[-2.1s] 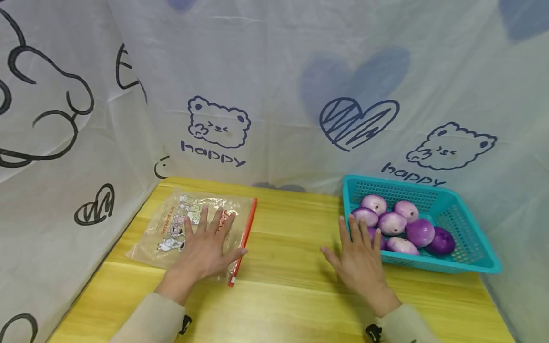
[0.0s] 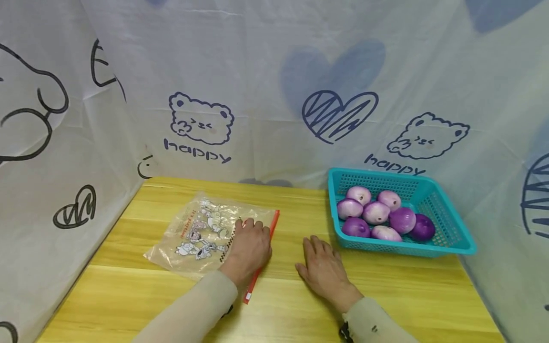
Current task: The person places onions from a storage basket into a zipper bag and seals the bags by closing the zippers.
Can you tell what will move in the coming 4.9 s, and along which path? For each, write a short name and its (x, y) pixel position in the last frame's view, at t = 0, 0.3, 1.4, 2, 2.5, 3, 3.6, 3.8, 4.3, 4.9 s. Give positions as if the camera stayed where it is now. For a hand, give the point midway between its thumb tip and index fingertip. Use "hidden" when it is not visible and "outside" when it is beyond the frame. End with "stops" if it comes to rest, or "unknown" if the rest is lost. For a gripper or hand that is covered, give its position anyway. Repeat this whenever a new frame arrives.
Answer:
clear zipper bag with red seal: (216, 240) (219, 239) (239, 257) (244, 254) (248, 255) (244, 254) (241, 254) (240, 255) (232, 253) (230, 253)
right hand: (299, 247) (296, 241) (292, 230) (300, 231) (302, 234) (301, 233) (300, 237) (300, 236) (300, 231) (348, 196)

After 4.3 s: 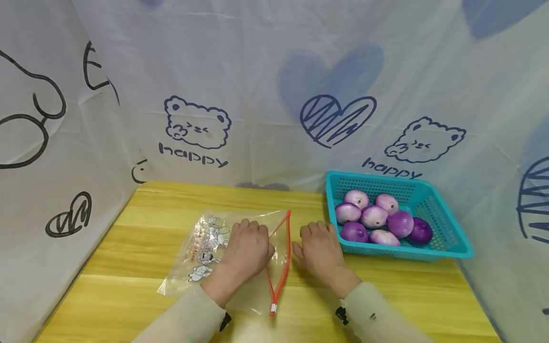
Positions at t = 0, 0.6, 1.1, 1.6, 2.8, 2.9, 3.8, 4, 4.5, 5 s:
clear zipper bag with red seal: (230, 260) (228, 260) (226, 261) (227, 262) (225, 259) (225, 259) (224, 254) (225, 252) (230, 250) (240, 246)
pale purple onion: (347, 213) (347, 213) (347, 213) (341, 214) (351, 203) (350, 202) (328, 196) (314, 203) (282, 230) (283, 233)
left hand: (262, 241) (261, 240) (259, 242) (258, 243) (258, 240) (258, 239) (256, 233) (257, 231) (264, 227) (268, 226)
right hand: (299, 236) (346, 200) (342, 204) (340, 208) (348, 202) (348, 201) (328, 194) (316, 203) (286, 229) (285, 231)

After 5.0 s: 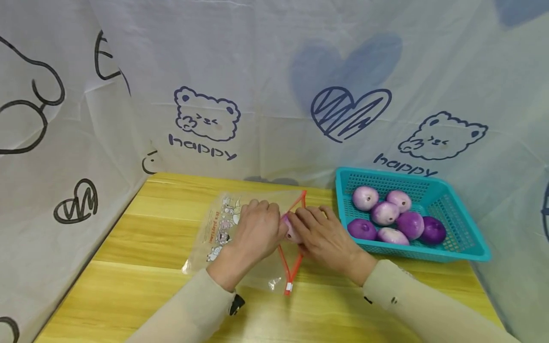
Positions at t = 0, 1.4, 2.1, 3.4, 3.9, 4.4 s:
clear zipper bag with red seal: (246, 240) (262, 242) stops
pale purple onion: (290, 229) (256, 266) (263, 269) stops
right hand: (292, 227) (306, 220) (312, 227) (314, 226) (331, 214) (364, 209)

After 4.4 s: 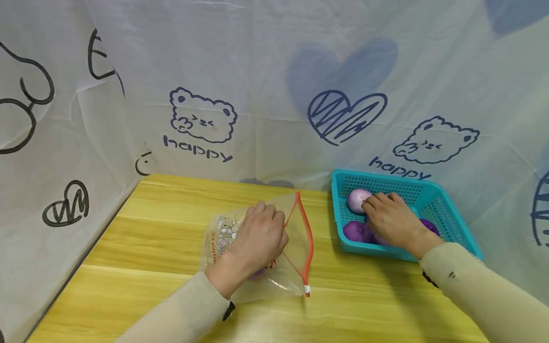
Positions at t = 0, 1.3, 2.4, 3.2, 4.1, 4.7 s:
dark purple onion: (358, 232) (352, 219) (351, 217) (353, 199) (347, 193) (313, 209)
right hand: (359, 211) (350, 213) (348, 215) (352, 200) (347, 195) (314, 208)

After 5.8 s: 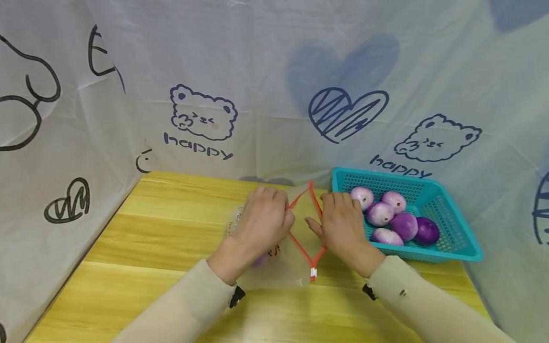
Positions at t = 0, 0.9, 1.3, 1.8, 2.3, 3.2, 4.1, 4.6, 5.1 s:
clear zipper bag with red seal: (271, 240) (258, 241) (262, 243) (264, 248) stops
dark purple onion: (260, 256) (240, 271) (249, 269) (251, 271) stops
left hand: (283, 209) (264, 207) (278, 214) (277, 222) (278, 223) (276, 222) stops
right hand: (312, 207) (305, 228) (310, 230) (312, 227) (313, 226) (314, 216) (343, 206) (363, 204) (375, 203)

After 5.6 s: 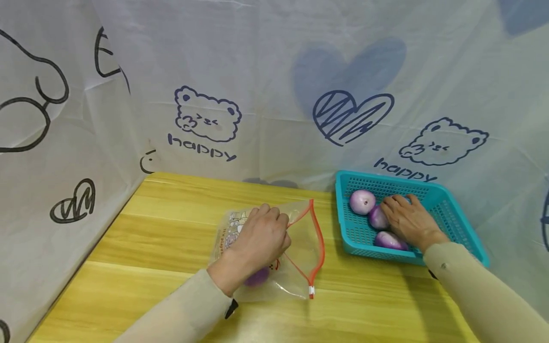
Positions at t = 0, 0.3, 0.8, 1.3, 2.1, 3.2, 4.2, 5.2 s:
pale purple onion: (380, 218) (375, 216) (374, 213) (374, 212) (372, 213) (373, 199) (354, 200) (301, 223)
left hand: (278, 229) (278, 230) (277, 230) (277, 232) (278, 231) (278, 229) (275, 222) (275, 214)
right hand: (379, 208) (374, 209) (369, 209) (369, 211) (366, 213) (368, 200) (351, 199) (301, 220)

